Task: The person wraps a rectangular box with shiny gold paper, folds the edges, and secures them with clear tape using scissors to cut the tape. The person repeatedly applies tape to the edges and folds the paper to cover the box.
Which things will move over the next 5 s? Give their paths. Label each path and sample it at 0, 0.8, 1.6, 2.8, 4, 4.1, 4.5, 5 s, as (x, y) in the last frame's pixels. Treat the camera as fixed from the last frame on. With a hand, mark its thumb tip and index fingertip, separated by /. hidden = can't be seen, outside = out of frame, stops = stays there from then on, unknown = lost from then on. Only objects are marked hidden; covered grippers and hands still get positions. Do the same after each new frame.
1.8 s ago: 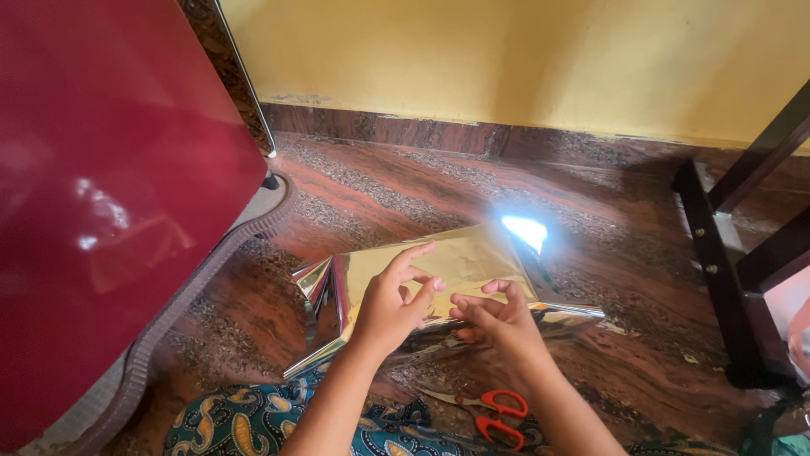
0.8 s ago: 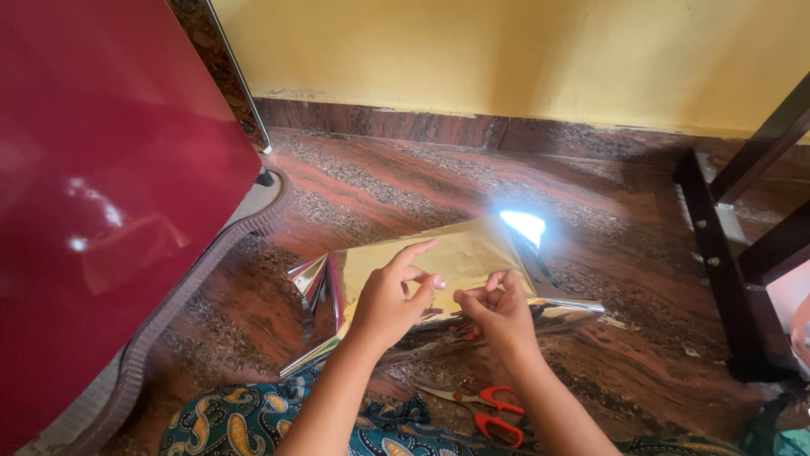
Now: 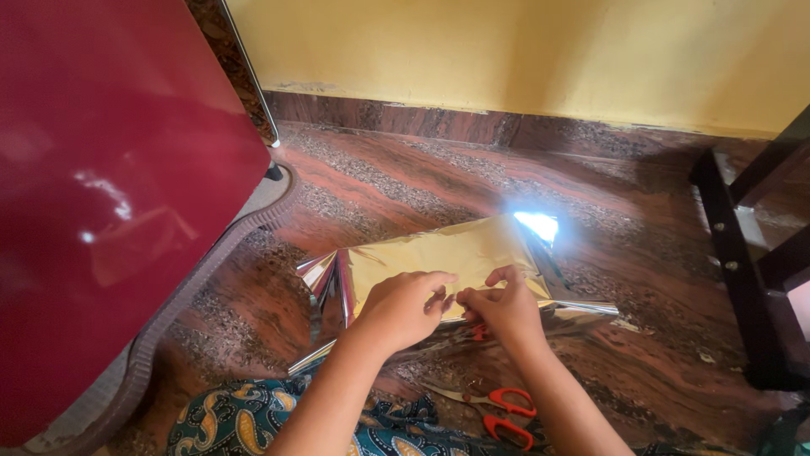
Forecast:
orange-handled scissors: (485, 404) (485, 404) (485, 404) (485, 404) (479, 356) (479, 357) (480, 349) (490, 347)
small roll of clear tape: hidden hidden (421, 330) (408, 336) (374, 322) stops
left hand: (444, 301)/(452, 281) (444, 308)/(448, 310) (439, 277)/(450, 227) (425, 292)/(430, 317) (389, 281)/(401, 284) (390, 282)/(402, 286) (397, 282)/(407, 286) (396, 280)/(407, 282)
right hand: (466, 292)/(490, 285) (491, 293)/(502, 285) (453, 326)/(461, 307) (504, 403)/(510, 362) (499, 388)/(480, 358) (503, 389)/(480, 358) (495, 378)/(482, 347) (506, 376)/(495, 348)

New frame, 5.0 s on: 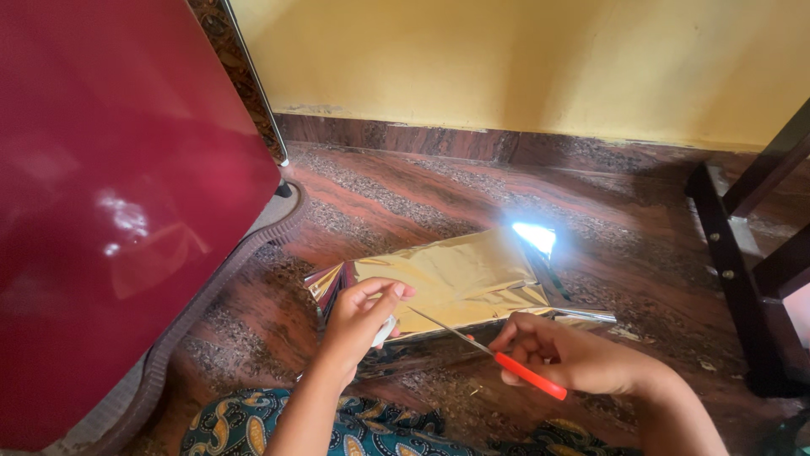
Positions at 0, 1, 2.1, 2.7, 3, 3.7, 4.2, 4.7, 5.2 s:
orange-handled scissors: (492, 355) (482, 349) (479, 348) (475, 348) (474, 348) (502, 393) (485, 406) stops
small roll of clear tape: (383, 331) (397, 334) (397, 335) (398, 336) (399, 336) (388, 333) (387, 334) (409, 349) (432, 346)
left hand: (400, 290)/(410, 293) (415, 295)/(423, 295) (413, 294)/(418, 294) (413, 296)/(418, 296) (414, 297)/(419, 296) (402, 286)/(411, 289) (402, 287)/(415, 285) (427, 305)/(439, 305) (423, 302)/(430, 299)
right hand: (507, 382)/(496, 356) (502, 371)/(488, 351) (494, 371)/(488, 356) (488, 367)/(480, 353) (486, 369)/(478, 352) (528, 410)/(513, 383) (469, 372)/(467, 363) (434, 337)/(428, 319) (445, 332)/(459, 312)

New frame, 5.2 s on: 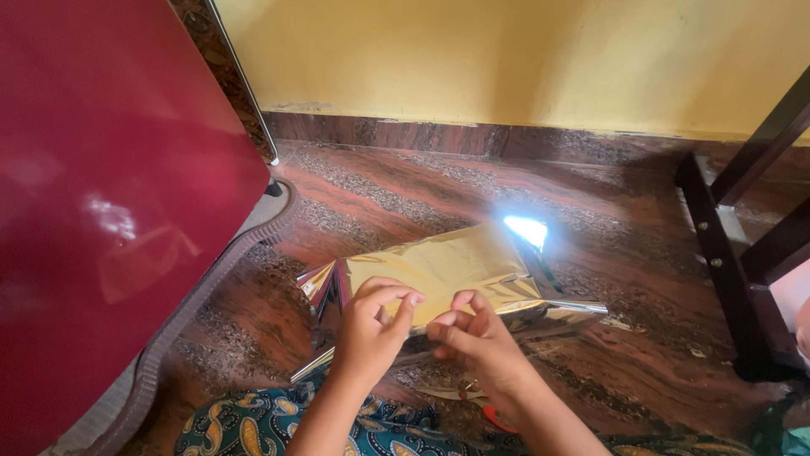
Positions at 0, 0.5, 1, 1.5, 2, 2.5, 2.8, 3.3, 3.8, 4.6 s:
small roll of clear tape: (424, 342) (446, 338) (461, 349) (454, 350) hidden hidden hidden hidden hidden hidden
left hand: (414, 298)/(421, 294) (395, 293)/(412, 288) (400, 305)/(422, 302) (413, 310)/(430, 303) (399, 306)/(412, 303) (408, 319)/(407, 302) (407, 321)/(407, 295) (403, 314)/(385, 293) (402, 313)/(384, 301) (386, 308)/(382, 306)
right hand: (437, 327)/(450, 307) (451, 312)/(462, 293) (443, 322)/(464, 285) (432, 327)/(459, 288) (426, 326)/(454, 289) (441, 321)/(467, 284) (442, 321)/(469, 281) (445, 318)/(472, 279) (425, 301)/(448, 261) (402, 303)/(410, 255)

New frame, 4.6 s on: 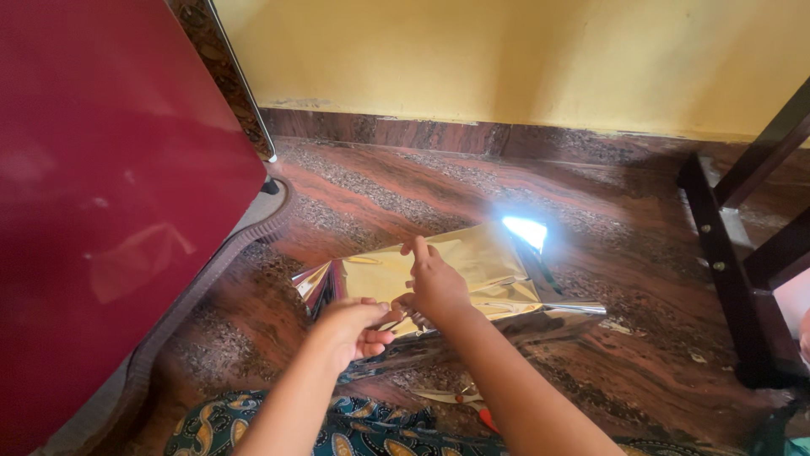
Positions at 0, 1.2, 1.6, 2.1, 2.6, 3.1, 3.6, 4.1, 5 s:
small roll of clear tape: hidden hidden hidden hidden hidden hidden (370, 316) (397, 331) hidden
left hand: (384, 308)/(379, 305) (391, 339)/(390, 302) (402, 349)/(396, 332) (392, 299)/(400, 284) (414, 332)/(417, 312) (395, 315)/(386, 302) (390, 320)/(387, 304) (393, 322)/(409, 324) (430, 313)/(428, 297)
right hand: (400, 303)/(408, 254) (405, 257)/(426, 237) (430, 263)/(449, 241) (439, 292)/(427, 280) (424, 309)/(424, 284) (432, 302)/(447, 279) (434, 305)/(451, 268) (436, 311)/(449, 274) (440, 326)/(433, 297)

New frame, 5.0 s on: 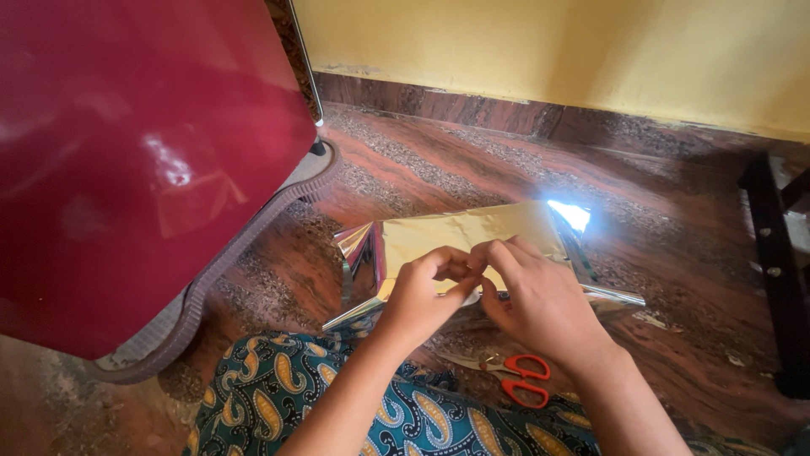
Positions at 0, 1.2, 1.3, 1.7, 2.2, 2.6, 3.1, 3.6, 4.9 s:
orange-handled scissors: (500, 370) (495, 370) (495, 370) (500, 370) (510, 292) (502, 289) (509, 290) (509, 288) (493, 359)
small roll of clear tape: hidden (449, 278) (449, 276) (416, 265) (393, 262) (412, 285) (422, 303) (426, 308) (387, 324)
left hand: (475, 280)/(474, 264) (437, 263)/(448, 250) (434, 261)/(446, 248) (409, 249)/(412, 234) (387, 258)/(390, 230) (417, 275)/(418, 246) (426, 292)/(431, 260) (432, 295)/(441, 266) (389, 312)/(399, 268)
right hand: (486, 291)/(484, 261) (511, 375)/(507, 351) (507, 369)/(508, 348) (523, 386)/(506, 354) (540, 326)/(504, 285) (517, 318)/(504, 281) (528, 322)/(510, 277) (529, 310)/(516, 275) (510, 365)/(512, 357)

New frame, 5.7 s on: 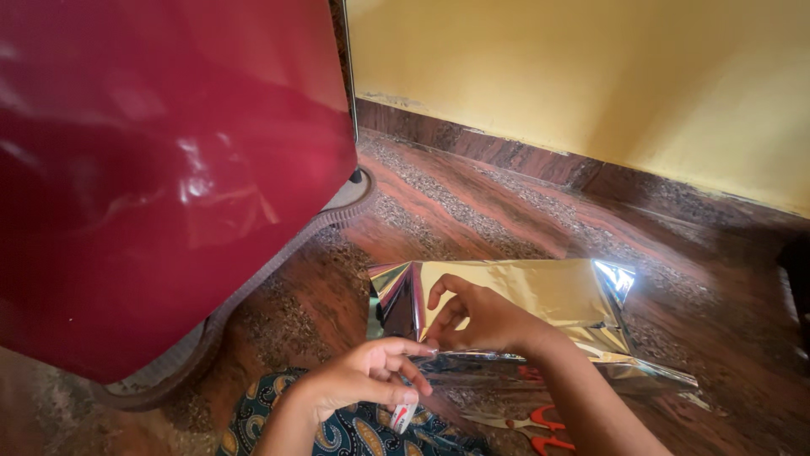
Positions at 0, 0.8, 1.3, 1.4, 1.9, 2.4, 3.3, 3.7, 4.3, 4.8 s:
small roll of clear tape: (402, 414) (398, 400) (407, 409) (408, 408) (405, 415) (402, 419) (415, 377) (451, 362) (446, 369) (437, 373)
left hand: (413, 397)/(433, 354) (409, 380)/(417, 323) (420, 390)/(425, 336) (421, 390)/(424, 338) (421, 400)/(424, 336) (415, 405)/(427, 344) (422, 359)/(424, 305) (465, 345)/(462, 293) (460, 346)/(456, 301) (448, 353)/(450, 301)
right hand: (441, 345)/(435, 310) (430, 325)/(434, 303) (433, 325)/(431, 300) (434, 326)/(429, 299) (436, 320)/(420, 295) (432, 319)/(426, 295) (639, 317)/(650, 314) (607, 330)/(659, 327) (573, 311)/(639, 296) (563, 331)/(637, 304)

